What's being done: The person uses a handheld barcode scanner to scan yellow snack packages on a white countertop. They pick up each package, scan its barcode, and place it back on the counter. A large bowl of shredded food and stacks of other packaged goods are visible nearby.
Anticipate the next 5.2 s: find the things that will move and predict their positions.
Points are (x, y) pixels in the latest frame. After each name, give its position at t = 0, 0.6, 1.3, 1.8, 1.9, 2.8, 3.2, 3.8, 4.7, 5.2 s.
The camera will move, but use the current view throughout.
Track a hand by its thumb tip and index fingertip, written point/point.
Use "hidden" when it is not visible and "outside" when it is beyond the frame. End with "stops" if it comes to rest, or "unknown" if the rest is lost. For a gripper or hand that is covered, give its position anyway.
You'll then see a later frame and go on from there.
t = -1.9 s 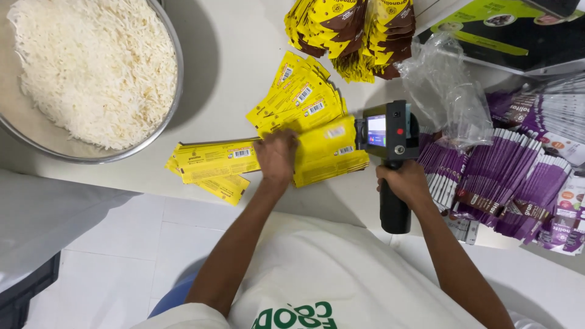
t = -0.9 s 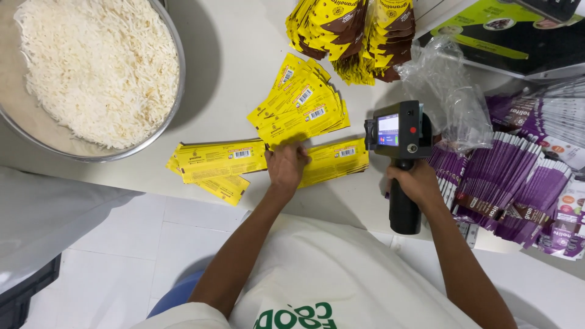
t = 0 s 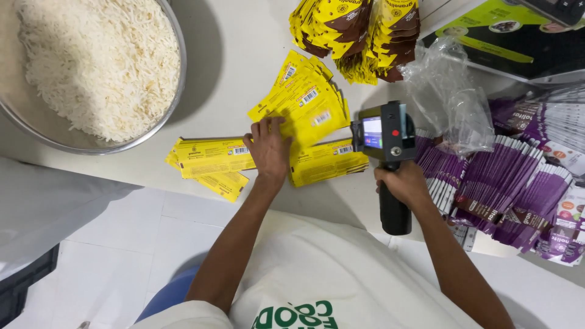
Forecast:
black handheld scanner: (388, 148) (388, 143) (375, 149) (376, 148) (395, 144) (399, 143) (356, 154) (397, 147) (384, 149) (375, 146)
yellow snack wrapper: (303, 128) (295, 117) hidden hidden hidden hidden hidden hidden hidden hidden
yellow snack wrapper: hidden (325, 158) (296, 115) (294, 117) (294, 117) hidden hidden hidden hidden hidden
yellow snack wrapper: hidden hidden hidden hidden hidden hidden (323, 164) (318, 143) hidden hidden
yellow snack wrapper: hidden hidden hidden hidden hidden hidden hidden (329, 167) (304, 126) (302, 127)
left hand: (292, 142)/(289, 130) (309, 158)/(308, 151) (300, 146)/(296, 138) (308, 163)/(305, 156) (305, 158)/(303, 150) (305, 156)/(306, 150) (308, 157)/(305, 147) (294, 143)/(292, 136) (294, 143)/(286, 125) (307, 153)/(305, 145)
right hand: (366, 177)/(374, 182) (374, 173)/(379, 176) (364, 178)/(369, 182) (364, 177)/(372, 178) (375, 174)/(386, 173) (380, 173)/(389, 174) (347, 180)/(352, 186) (378, 178)/(383, 182) (368, 175)/(374, 179) (357, 173)/(368, 174)

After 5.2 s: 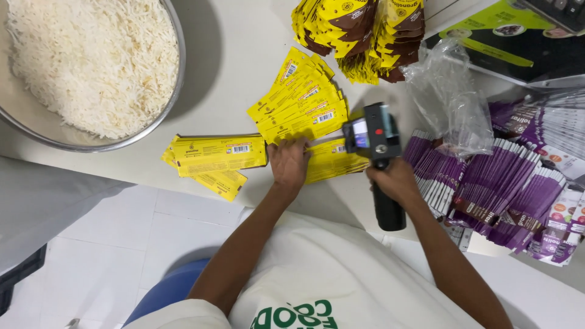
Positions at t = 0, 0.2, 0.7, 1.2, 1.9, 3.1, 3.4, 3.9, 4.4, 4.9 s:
black handheld scanner: (378, 147) (388, 149) (368, 149) (405, 152) (412, 166) (402, 169) (375, 169) (358, 165) (392, 167) (366, 159)
yellow snack wrapper: (324, 158) (309, 127) (306, 127) (306, 127) hidden hidden hidden hidden hidden hidden
yellow snack wrapper: hidden (326, 159) (326, 159) (326, 159) (309, 124) (302, 109) (302, 109) (302, 109) hidden hidden
fanned pile of yellow wrappers: (293, 90) (293, 90) (293, 90) (293, 90) (300, 91) (277, 80) stops
yellow snack wrapper: hidden hidden hidden hidden (328, 168) (328, 168) (328, 168) (328, 168) (305, 128) (300, 115)
left hand: (308, 152)/(306, 144) (296, 134)/(288, 119) (309, 160)/(305, 152) (308, 159)/(305, 151) (304, 138)/(287, 105) (312, 165)/(312, 149) (308, 166)/(306, 157) (309, 163)/(307, 156) (292, 139)/(289, 131) (308, 163)/(305, 153)
right hand: (359, 174)/(370, 174) (368, 178)/(374, 180) (358, 176)/(365, 179) (387, 180)/(391, 182) (395, 192)/(396, 190) (379, 190)/(381, 188) (353, 192)/(362, 194) (347, 189)/(353, 194) (370, 191)/(374, 199) (352, 186)/(360, 191)

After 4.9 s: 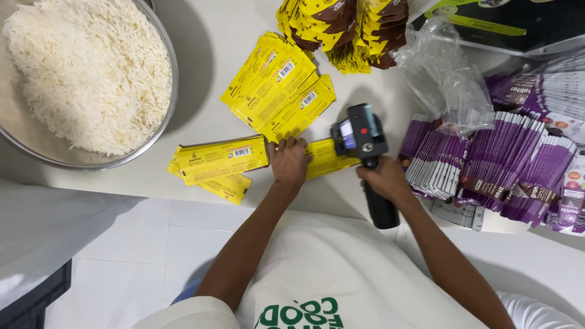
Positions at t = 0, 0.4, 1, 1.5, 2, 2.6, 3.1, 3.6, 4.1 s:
black handheld scanner: (364, 146) (395, 143) (381, 142) (348, 150) (395, 141) (383, 143) (357, 149) (401, 137) (355, 150)
yellow snack wrapper: (325, 157) (301, 118) (294, 110) hidden hidden hidden hidden hidden hidden
yellow snack wrapper: hidden hidden hidden (324, 160) (306, 127) (292, 114) hidden hidden hidden
left hand: (308, 158)/(304, 148) (287, 131)/(281, 122) (307, 150)/(306, 145) (312, 157)/(308, 147) (286, 138)/(283, 129) (310, 161)/(308, 154) (312, 156)/(309, 146) (307, 156)/(307, 150) (311, 159)/(306, 151)
right hand: (353, 175)/(361, 179) (375, 172)/(378, 179) (366, 168)/(372, 174) (344, 174)/(351, 179) (379, 169)/(383, 179) (373, 172)/(379, 177) (350, 175)/(355, 180) (385, 168)/(388, 171) (351, 178)/(356, 184)

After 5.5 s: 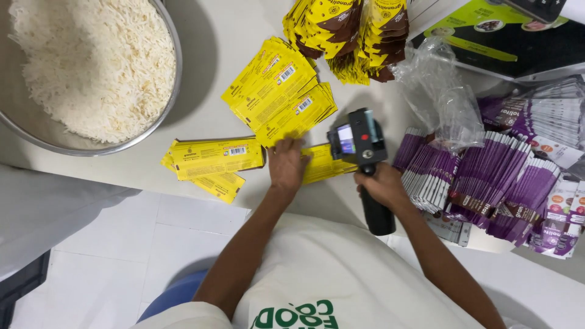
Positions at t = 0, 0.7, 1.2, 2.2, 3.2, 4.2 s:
black handheld scanner: (362, 152) (380, 148) (366, 148) (386, 145) (395, 141) (386, 143)
yellow snack wrapper: (322, 163) (294, 125) (292, 122) hidden hidden hidden
yellow snack wrapper: hidden hidden hidden (316, 151) (290, 119) hidden
left hand: (305, 154)/(301, 141) (288, 140)/(285, 131) (304, 159)/(301, 153) (294, 146)/(293, 144) (301, 153)/(299, 151) (289, 142)/(286, 139)
right hand: (351, 178)/(355, 185) (365, 174)/(369, 182) (356, 175)/(361, 181) (368, 173)/(371, 180) (377, 169)/(383, 171) (365, 170)/(373, 176)

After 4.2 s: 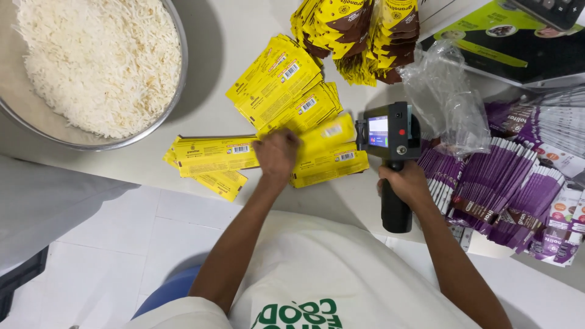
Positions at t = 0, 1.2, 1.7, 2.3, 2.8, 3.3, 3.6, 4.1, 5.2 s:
black handheld scanner: (391, 146) (355, 162) (398, 151) (379, 158) (369, 155) (398, 155) (392, 158) (354, 160) (396, 153)
yellow snack wrapper: (314, 140) (290, 120) (290, 120) hidden hidden hidden hidden hidden hidden
yellow snack wrapper: hidden (323, 164) (323, 164) (287, 119) (287, 119) (287, 119) hidden hidden hidden
yellow snack wrapper: hidden hidden hidden (325, 163) (325, 163) (325, 163) (302, 130) (293, 123) hidden
left hand: (292, 142)/(290, 138) (309, 164)/(305, 155) (308, 166)/(305, 158) (294, 151)/(291, 144) (306, 165)/(302, 161) (306, 165)/(302, 162) (288, 144)/(285, 141) (305, 167)/(301, 161) (304, 167)/(297, 156)
right hand: (369, 173)/(377, 179) (350, 186)/(355, 193) (383, 180)/(385, 184) (367, 187)/(371, 194) (360, 182)/(364, 188) (387, 181)/(387, 188) (378, 185)/(381, 193) (348, 185)/(354, 192) (384, 181)/(384, 188)

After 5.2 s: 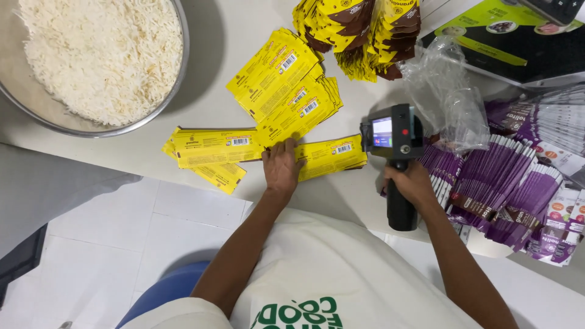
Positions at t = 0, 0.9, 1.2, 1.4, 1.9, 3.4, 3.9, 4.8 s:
black handheld scanner: (395, 146) (373, 152) (347, 154) (378, 150) (347, 154) (378, 151) (365, 147) (358, 153)
yellow snack wrapper: (325, 155) (294, 114) (293, 114) (293, 114) hidden hidden hidden hidden
left hand: (303, 161)/(297, 150) (298, 145)/(292, 137) (305, 160)/(301, 153) (303, 156)/(300, 154) (311, 158)/(308, 149) (296, 144)/(292, 133) (305, 160)/(302, 156) (304, 161)/(301, 157)
right hand: (382, 174)/(382, 182) (362, 180)/(365, 187) (343, 180)/(349, 186) (365, 174)/(370, 183) (344, 177)/(349, 184) (365, 176)/(367, 184) (356, 175)/(361, 182) (353, 176)/(359, 183)

